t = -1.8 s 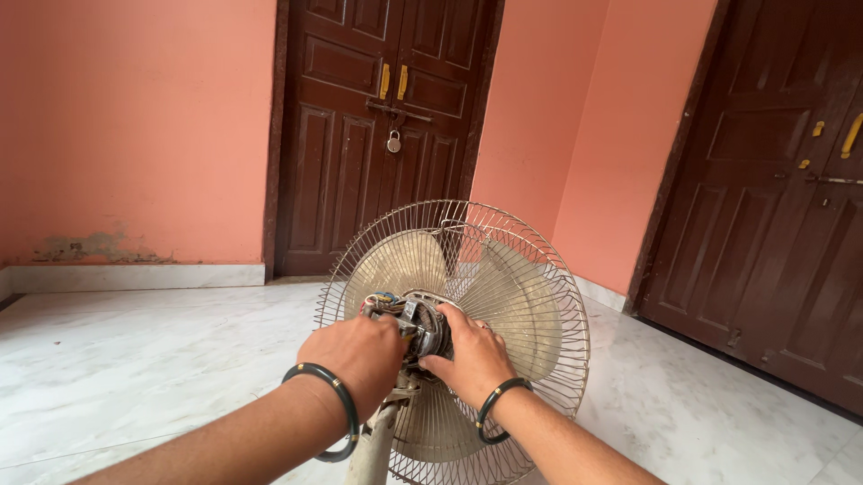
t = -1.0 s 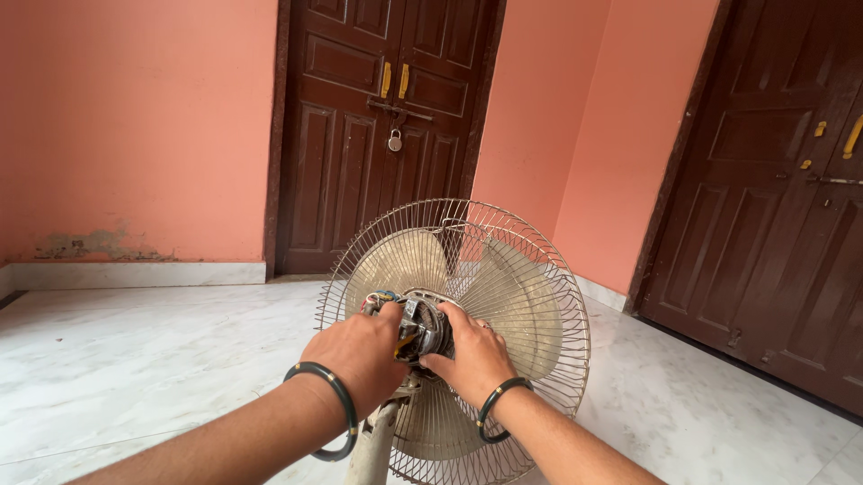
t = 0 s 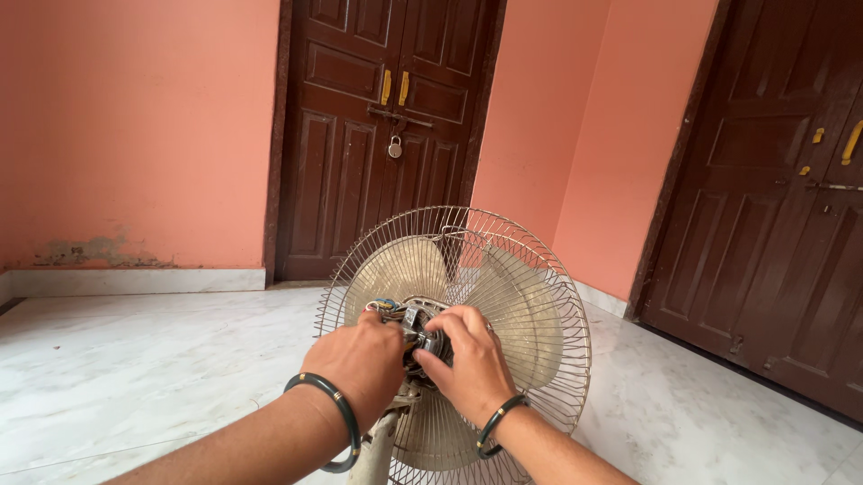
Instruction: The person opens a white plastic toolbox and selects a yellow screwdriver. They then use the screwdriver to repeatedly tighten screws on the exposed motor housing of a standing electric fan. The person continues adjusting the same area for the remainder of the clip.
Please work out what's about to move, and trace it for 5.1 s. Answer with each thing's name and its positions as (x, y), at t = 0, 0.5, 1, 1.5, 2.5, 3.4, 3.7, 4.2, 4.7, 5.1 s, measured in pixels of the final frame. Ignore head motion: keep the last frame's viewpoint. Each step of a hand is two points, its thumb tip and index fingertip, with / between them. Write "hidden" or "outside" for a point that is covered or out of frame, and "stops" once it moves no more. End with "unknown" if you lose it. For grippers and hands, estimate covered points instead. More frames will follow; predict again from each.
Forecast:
yellow screwdriver: (409, 348) (406, 353) (413, 352) (406, 348) (407, 354) (409, 350) (406, 352) (408, 356) (409, 366) (401, 348)
left hand: (384, 360)/(380, 354) (380, 370)/(382, 355) (399, 365)/(380, 379) (396, 360)/(371, 378) (395, 364)/(373, 372) (386, 367)/(378, 369) (399, 349)/(385, 351) (400, 364)/(389, 381) (410, 353)/(405, 376) (387, 358)/(376, 357)
right hand: (421, 357)/(434, 328) (423, 356)/(430, 339) (423, 357)/(430, 340) (424, 354)/(432, 346) (422, 361)/(427, 338) stops

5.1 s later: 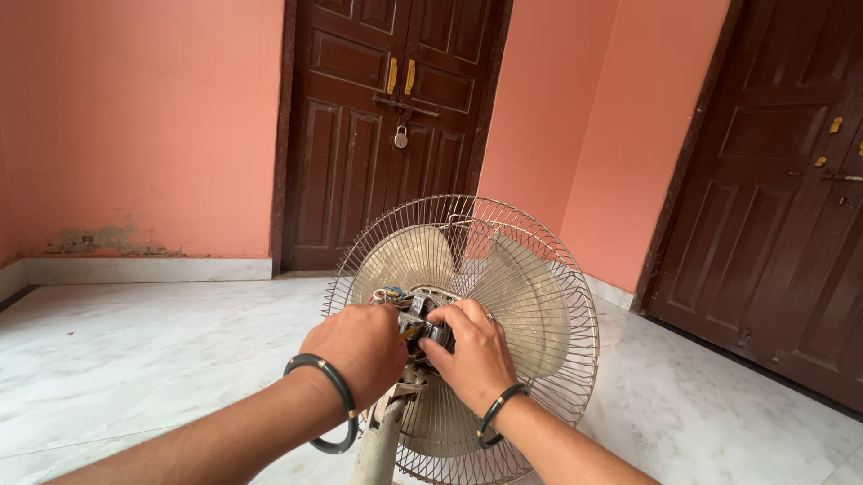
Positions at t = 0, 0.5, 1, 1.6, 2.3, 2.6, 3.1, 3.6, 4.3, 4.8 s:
yellow screwdriver: (407, 333) (411, 334) (411, 335) (413, 337) (395, 357) (397, 346) (391, 363) (406, 337) (405, 338) hidden
left hand: (393, 343)/(382, 342) (392, 343)/(386, 344) (391, 347)/(388, 340) (385, 352)/(392, 331) (407, 335)/(403, 354) (399, 330)/(410, 348) (419, 349)/(409, 358) (401, 347)/(387, 347) (377, 343)/(393, 326) (382, 345)/(402, 328)

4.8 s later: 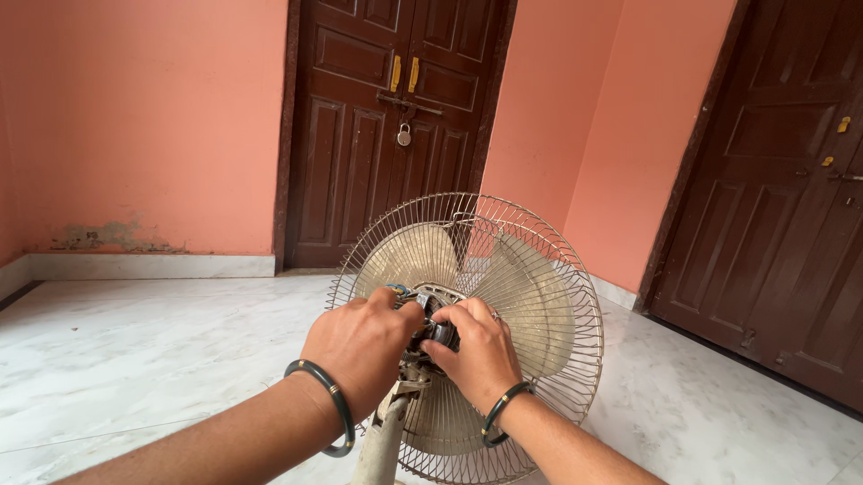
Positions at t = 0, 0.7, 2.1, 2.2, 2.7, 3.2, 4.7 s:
left hand: (384, 343)/(404, 326) (390, 343)/(405, 326) (396, 349)/(379, 346) (398, 352)/(379, 350) (413, 343)/(389, 363) (403, 328)/(413, 357) (413, 349)/(396, 346)

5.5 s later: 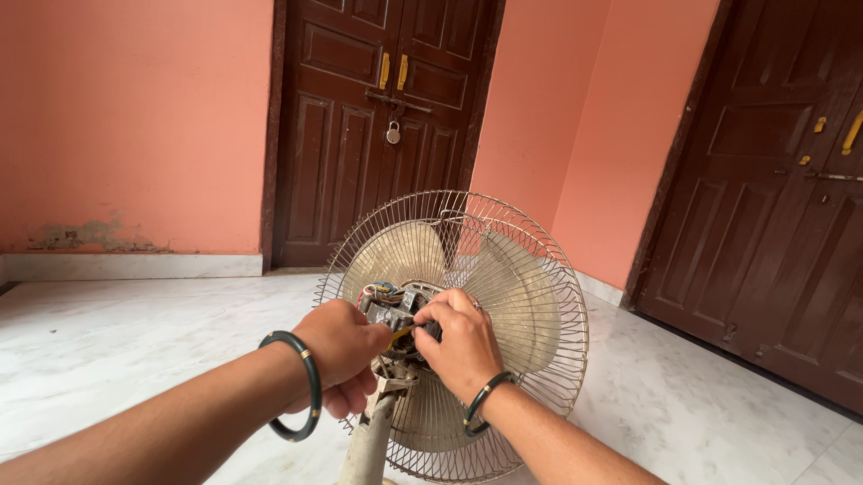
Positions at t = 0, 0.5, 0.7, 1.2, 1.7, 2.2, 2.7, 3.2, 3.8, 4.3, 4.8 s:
yellow screwdriver: (395, 335) (389, 331) (386, 332) (390, 319) (392, 325) (386, 331) stops
left hand: (381, 335)/(376, 356) (372, 333)/(368, 353) (370, 333)/(369, 351) (376, 322)/(369, 344) (377, 329)/(366, 341) (381, 341)/(357, 339) (381, 339)/(357, 345) (382, 338)/(357, 348) (384, 341)/(360, 342) (376, 354)/(365, 330) (375, 353)/(364, 330)

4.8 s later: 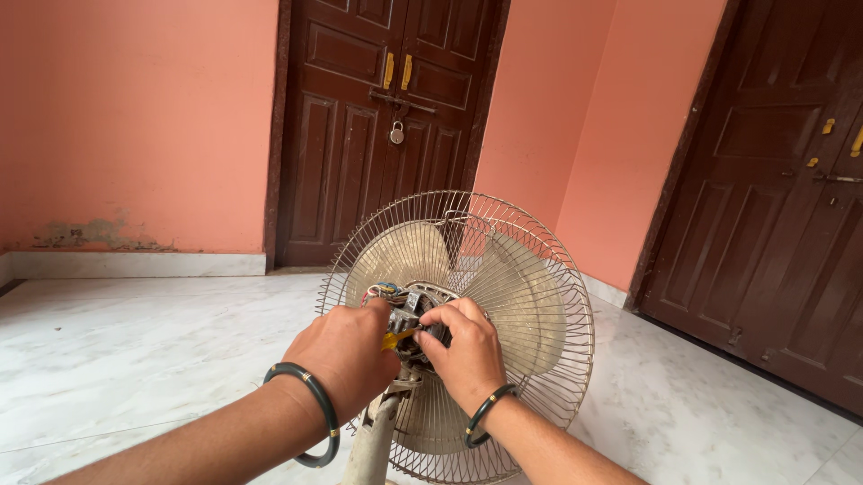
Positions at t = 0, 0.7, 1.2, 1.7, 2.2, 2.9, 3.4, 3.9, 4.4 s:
yellow screwdriver: (396, 337) (403, 332) (400, 338) (393, 339) (401, 465) outside outside (398, 440) (406, 356)
left hand: (382, 356)/(371, 333) (382, 342)/(375, 338) (387, 328)/(383, 361) (381, 330)/(377, 367) (398, 472)/outside outside outside (393, 450)/(385, 431) (403, 369)/(398, 350)
right hand: (420, 336)/(428, 322) (420, 336)/(427, 322) (423, 336)/(429, 321) (424, 332)/(431, 320) (422, 472)/(422, 464) outside outside (432, 466)/(451, 447) (440, 373)/(434, 353)

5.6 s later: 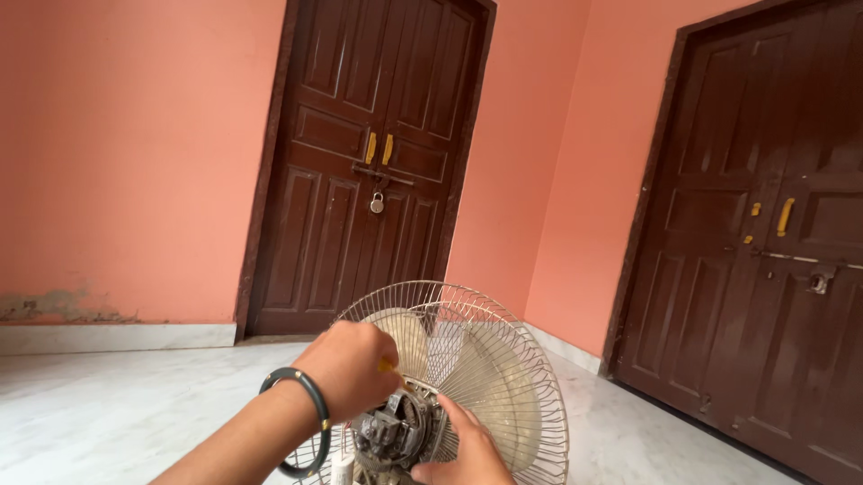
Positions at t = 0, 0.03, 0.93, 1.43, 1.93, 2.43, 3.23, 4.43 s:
yellow screwdriver: (387, 366) (385, 371) (359, 371) stops
left hand: (393, 383)/(388, 371) (390, 386)/(386, 374) (335, 376)/(356, 361) (329, 379)/(354, 357) (334, 382)/(351, 369) (335, 380)/(349, 367) (343, 379)/(342, 379) (348, 376)/(332, 352)
right hand: (423, 473)/(444, 398) (422, 476)/(443, 398) (385, 475)/(423, 377) (375, 481)/(409, 382) (372, 481)/(401, 382) stops

